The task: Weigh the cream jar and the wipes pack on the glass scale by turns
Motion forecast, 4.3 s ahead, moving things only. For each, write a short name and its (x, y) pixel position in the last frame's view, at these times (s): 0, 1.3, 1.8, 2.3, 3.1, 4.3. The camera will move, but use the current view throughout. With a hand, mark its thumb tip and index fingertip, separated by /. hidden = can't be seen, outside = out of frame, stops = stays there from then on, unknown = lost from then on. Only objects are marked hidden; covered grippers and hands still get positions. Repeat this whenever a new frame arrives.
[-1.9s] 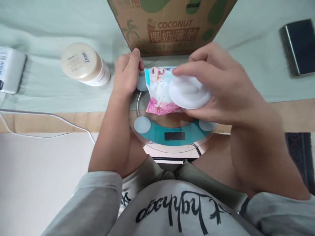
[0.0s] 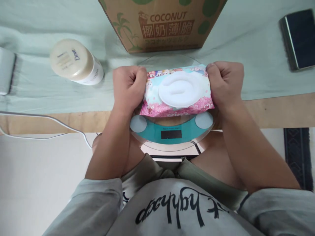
pink and blue wet wipes pack: (177, 91) hidden hidden (262, 60) stops
Dove cream jar: (76, 62) (76, 62) (91, 58) (116, 52) (79, 61) (79, 61)

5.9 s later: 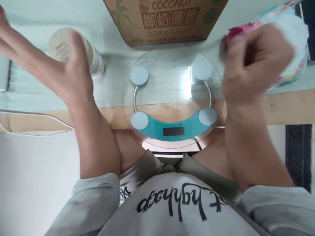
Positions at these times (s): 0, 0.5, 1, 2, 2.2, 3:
pink and blue wet wipes pack: (278, 41) (233, 58) (194, 72) (180, 91) stops

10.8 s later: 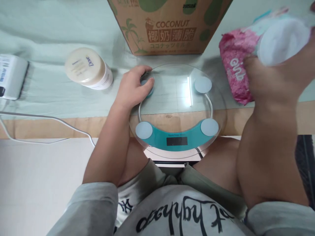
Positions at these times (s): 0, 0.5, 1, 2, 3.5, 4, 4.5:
pink and blue wet wipes pack: hidden (174, 105) (183, 102) (182, 102) hidden (268, 70) (268, 70)
Dove cream jar: (89, 69) (89, 69) (89, 69) (89, 69) (89, 67) (164, 76) (186, 100)
left hand: (152, 81)/(153, 71) (150, 74)/(152, 71) (179, 96)/(184, 86) (170, 96)/(183, 86) (97, 65)/(58, 49) (169, 105)/(152, 53) (170, 96)/(165, 64)

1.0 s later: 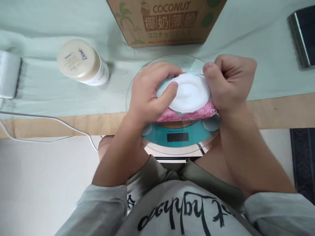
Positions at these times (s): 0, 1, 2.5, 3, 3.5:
pink and blue wet wipes pack: (183, 96) (182, 95) hidden (277, 56) (277, 56)
Dove cream jar: (83, 62) (83, 62) (82, 61) (161, 66) (186, 93)
left hand: (179, 89)/(184, 78) (169, 89)/(183, 78) (91, 59)/(48, 42) (168, 99)/(148, 40) (169, 88)/(163, 53)
right hand: (203, 61)/(218, 84) (193, 64)/(215, 80) unknown

